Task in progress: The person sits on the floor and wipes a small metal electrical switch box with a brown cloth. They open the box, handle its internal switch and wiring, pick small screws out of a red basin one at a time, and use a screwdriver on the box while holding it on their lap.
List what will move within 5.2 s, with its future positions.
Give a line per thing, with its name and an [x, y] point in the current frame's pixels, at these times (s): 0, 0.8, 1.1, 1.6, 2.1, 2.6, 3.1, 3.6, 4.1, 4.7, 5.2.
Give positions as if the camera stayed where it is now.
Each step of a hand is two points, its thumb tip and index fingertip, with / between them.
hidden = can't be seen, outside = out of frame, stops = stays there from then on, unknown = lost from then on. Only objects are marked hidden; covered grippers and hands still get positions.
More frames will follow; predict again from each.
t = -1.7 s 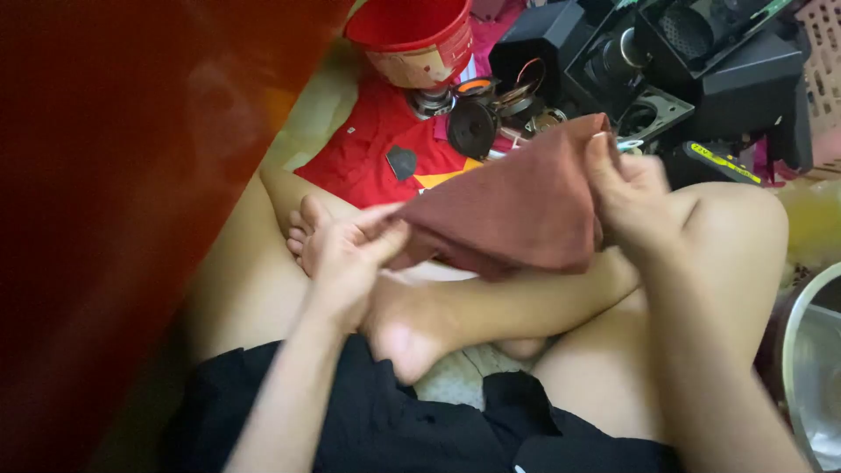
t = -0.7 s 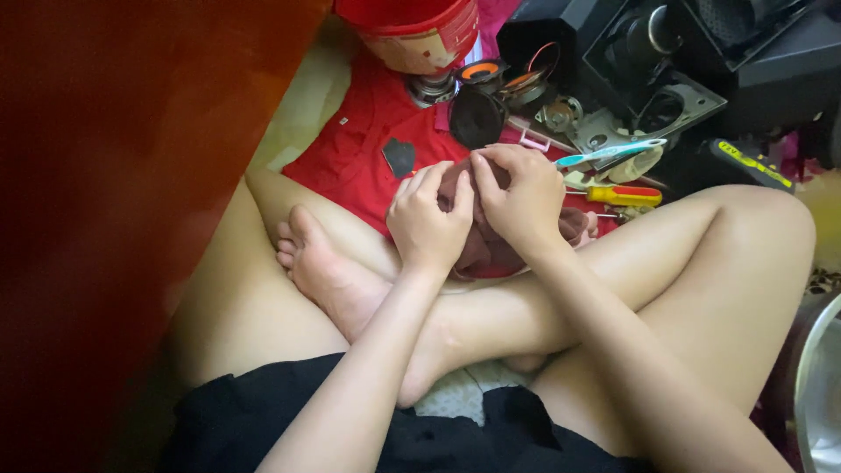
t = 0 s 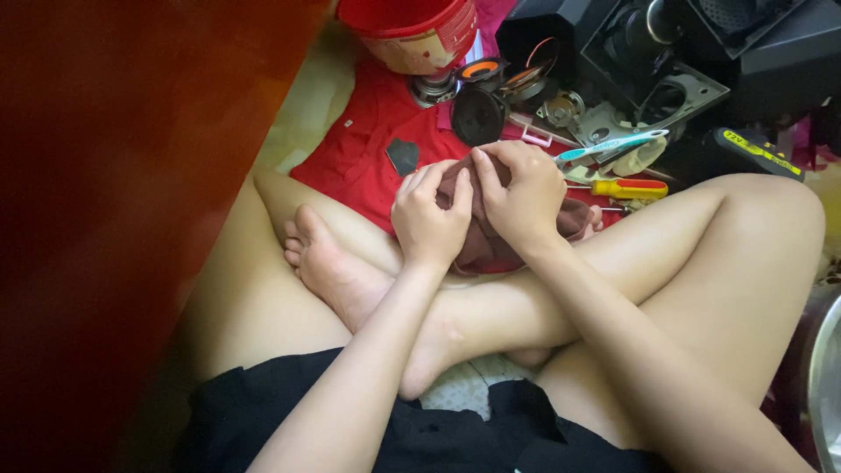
brown cloth: [481, 223] [482, 219] [487, 216] [487, 216] [485, 219] [483, 220] [484, 220] [493, 216] [468, 287] [452, 283] [430, 255]
left hand: [465, 176]/[460, 166] [459, 173]/[461, 164] [459, 174]/[458, 166] [462, 174]/[459, 165] [458, 174]/[456, 163] [454, 167]/[455, 159] [457, 172]/[452, 174] [467, 168]/[466, 172] [448, 252]/[437, 209] [433, 232]/[446, 241] [373, 183]/[397, 170]
right hand: [477, 154]/[477, 155] [462, 165]/[483, 145] [460, 170]/[495, 150] [467, 170]/[487, 159] [463, 167]/[486, 156] [461, 162]/[488, 155] [465, 161]/[488, 156] [481, 157]/[498, 153] [511, 232]/[514, 277] [503, 232]/[501, 249] [508, 212]/[491, 230]

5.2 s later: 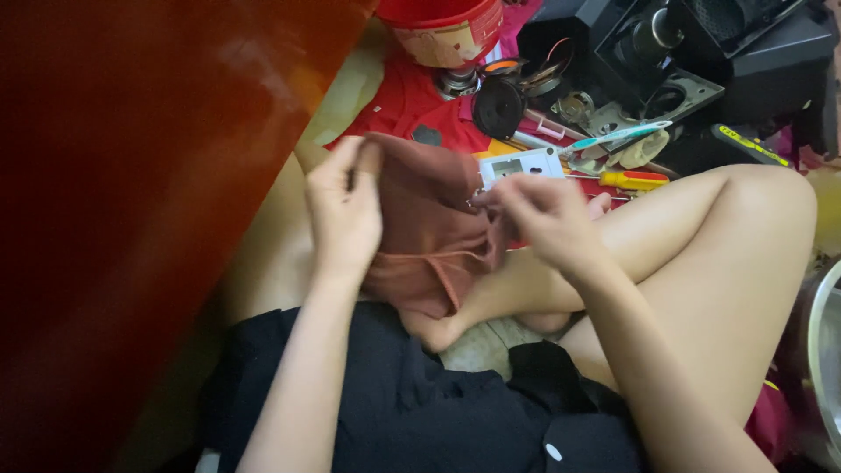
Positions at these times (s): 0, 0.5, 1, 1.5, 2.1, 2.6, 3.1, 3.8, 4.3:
brown cloth: [427, 223] [430, 219] [532, 267] [530, 269] [528, 254] [529, 232] [518, 257] [447, 225] [541, 200]
left hand: [374, 151]/[396, 140] [388, 145]/[408, 143] [480, 229]/[476, 210] [499, 217]/[449, 234] [502, 224]/[485, 243] [599, 242]/[518, 258] [537, 189]/[507, 218] [381, 168]/[351, 178] [389, 154]/[385, 176]
right hand: [501, 184]/[485, 203] [441, 282]/[447, 208] [550, 188]/[531, 184] [535, 193]/[481, 190] [538, 196]/[494, 161] [556, 165]/[496, 153] [543, 152]/[474, 178] [498, 186]/[497, 195] [713, 118]/[681, 121]

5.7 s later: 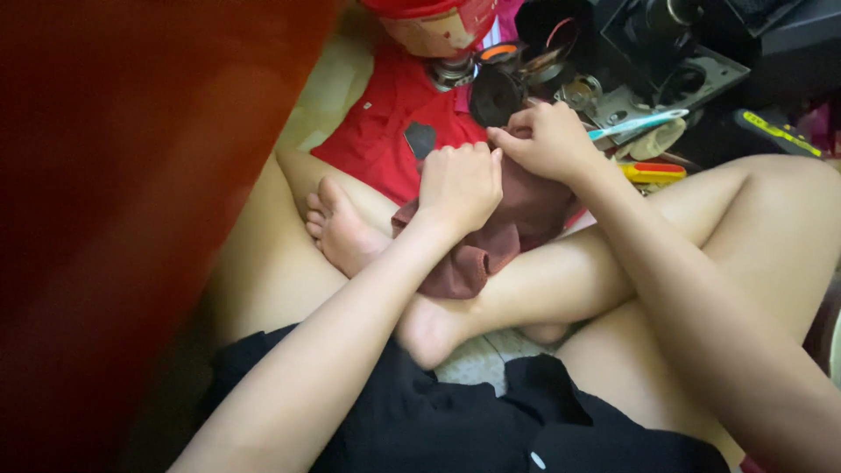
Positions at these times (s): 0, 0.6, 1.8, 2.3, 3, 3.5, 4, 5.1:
brown cloth: [499, 223] [485, 214] [495, 215] [501, 215] [485, 209] [487, 207] [510, 197] [500, 208]
left hand: [497, 157]/[477, 167] [472, 144]/[477, 154] [501, 229]/[468, 176] [464, 207]/[470, 167] [479, 247]/[470, 167] [481, 242]/[435, 157] [498, 195]/[445, 136] [493, 181]/[433, 189]
right hand: [493, 136]/[507, 143] [499, 131]/[510, 137] [499, 144]/[508, 149] [486, 172]/[500, 137] [508, 239]/[501, 134] [500, 239]/[503, 137] [500, 150]/[508, 124] [512, 161]/[536, 148]

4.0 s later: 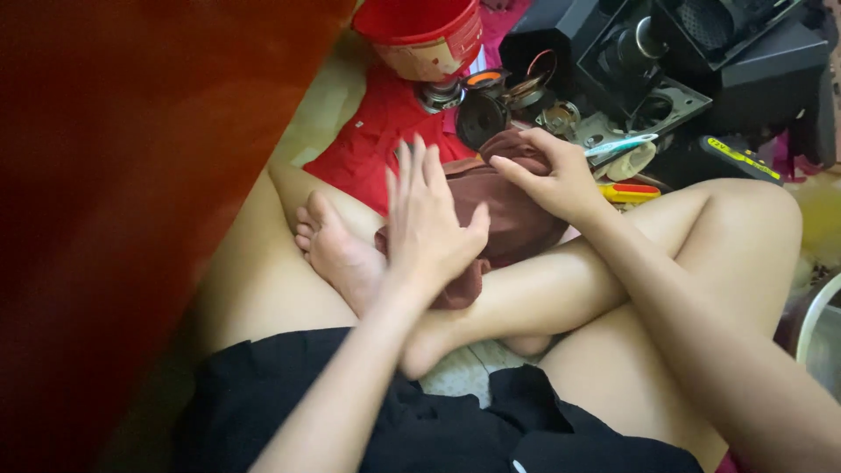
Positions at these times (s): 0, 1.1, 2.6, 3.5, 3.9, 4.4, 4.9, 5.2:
brown cloth: [493, 213] [483, 223] [473, 227] [471, 225] [490, 205] [510, 199] [515, 246] [524, 293]
left hand: [481, 210]/[429, 152] [476, 197]/[416, 203] [464, 196]/[448, 178] [464, 195]/[451, 177] [481, 198]/[473, 176] [465, 181]/[453, 167] [437, 190]/[447, 178] [456, 238]/[463, 240]
right hand: [483, 167]/[491, 142] [495, 177]/[518, 165] [464, 201]/[484, 159] [480, 200]/[486, 159] [511, 162]/[523, 130] [573, 170]/[593, 133] [596, 235]/[562, 178] [704, 206]/[671, 200]

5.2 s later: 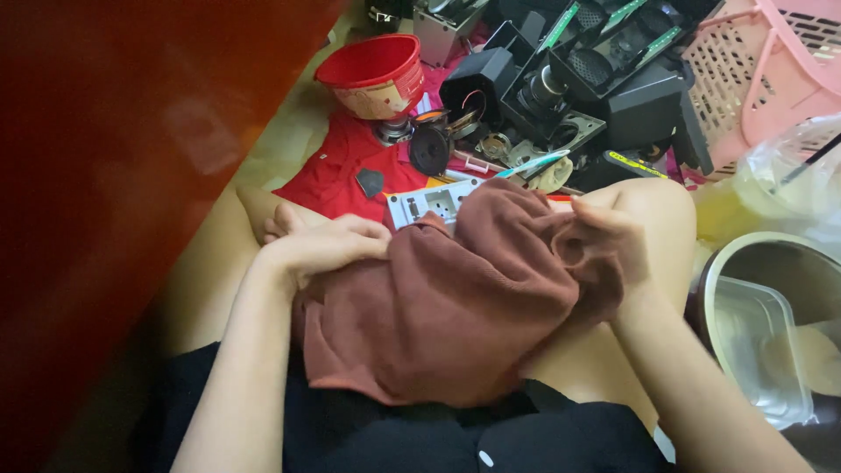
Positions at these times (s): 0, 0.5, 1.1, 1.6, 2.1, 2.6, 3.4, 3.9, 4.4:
brown cloth: [453, 302] [452, 302] [459, 283] [461, 333] [449, 333] [460, 354] stops
grey metal switch box: [434, 205] [434, 205] [434, 205] [434, 205] [434, 205] [434, 205] [458, 181] [422, 204] [422, 205]
left hand: [388, 255]/[397, 260] [429, 259]/[415, 221] [451, 287]/[446, 289] [518, 333]/[500, 337] [555, 326]/[547, 337] [485, 289]/[487, 276] [451, 225]/[427, 161] [418, 238]/[385, 178] [419, 240]/[391, 180]
right hand: [576, 213]/[556, 212] [524, 226]/[536, 203] [490, 285]/[491, 237] [526, 273]/[565, 248] [559, 306]/[582, 295] [494, 271]/[509, 272] [500, 258]/[509, 274] [444, 255]/[464, 171] [437, 257]/[449, 177]

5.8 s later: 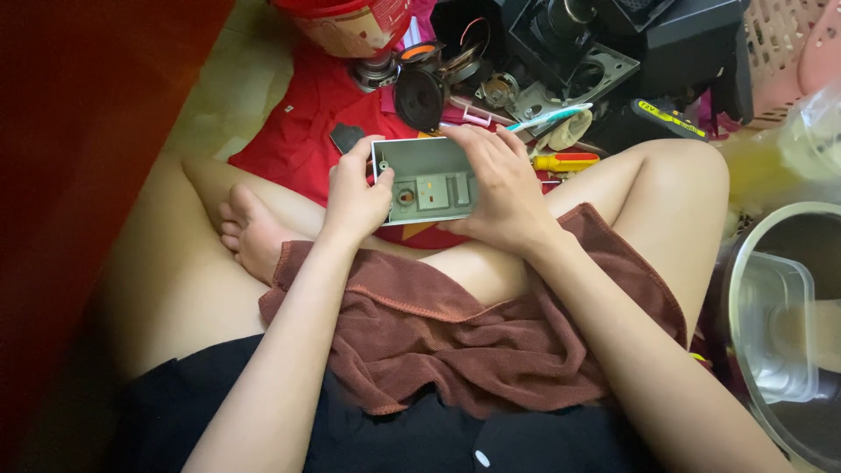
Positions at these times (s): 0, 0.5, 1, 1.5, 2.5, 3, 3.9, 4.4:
brown cloth: [473, 339] [473, 339] [473, 339] [473, 339] [473, 339] [473, 339] [528, 328] [480, 312]
small black switch with wires: [463, 59] [463, 59] [463, 59] hidden hidden [445, 252] [479, 216] hidden
left hand: [391, 172]/[387, 138] [392, 170]/[386, 137] [387, 171]/[382, 144] [400, 164]/[365, 146] [423, 166]/[412, 118] [449, 194]/[469, 191] [481, 162]/[499, 156] [492, 178]/[542, 177]
right hand: [443, 228]/[439, 125] [442, 225]/[442, 126] [437, 233]/[439, 131] [465, 46]/[463, 68] [616, 121]/[610, 137] [524, 161]/[517, 172] [602, 191]/[603, 162] [492, 192]/[511, 156]

